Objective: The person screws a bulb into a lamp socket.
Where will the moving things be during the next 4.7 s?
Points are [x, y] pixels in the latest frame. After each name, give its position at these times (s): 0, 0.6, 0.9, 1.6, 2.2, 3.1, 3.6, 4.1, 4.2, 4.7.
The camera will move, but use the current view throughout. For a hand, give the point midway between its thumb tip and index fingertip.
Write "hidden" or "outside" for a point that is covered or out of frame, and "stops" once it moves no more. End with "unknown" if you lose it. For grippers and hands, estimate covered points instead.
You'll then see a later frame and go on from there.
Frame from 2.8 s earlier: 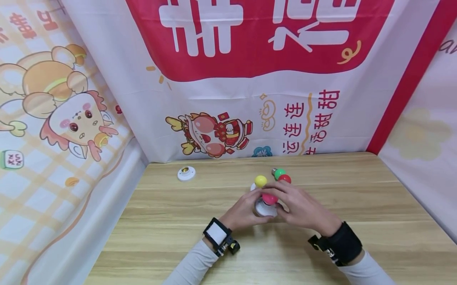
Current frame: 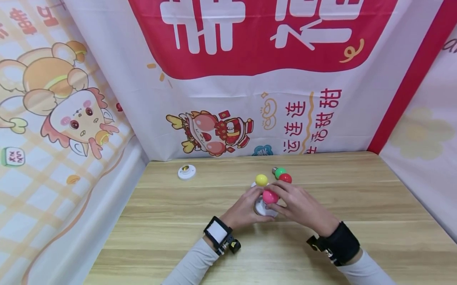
pink light bulb: [270, 196] [270, 195] [269, 193] [263, 192] [253, 186] [243, 182] [241, 180] stops
white round lamp socket: [265, 208] [265, 207] [264, 206] [260, 203] [250, 197] [242, 191] stops
left hand: [270, 203] [270, 203] [268, 202] [262, 200] [248, 196] [239, 189] [236, 188] [236, 189] [236, 188] [231, 185]
right hand: [263, 199] [263, 197] [262, 196] [258, 193] [249, 188] [241, 182] stops

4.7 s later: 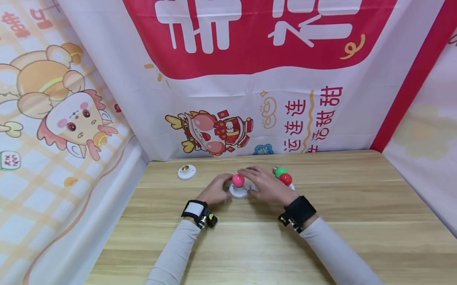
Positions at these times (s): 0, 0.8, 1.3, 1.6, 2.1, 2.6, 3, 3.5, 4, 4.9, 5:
left hand: [231, 185] [211, 170] [200, 167] [194, 166] [187, 167] [184, 169] [184, 171] [185, 172] [185, 171] [188, 173] [189, 173]
right hand: [240, 182] [246, 183] [250, 183] [254, 183] [257, 182] stops

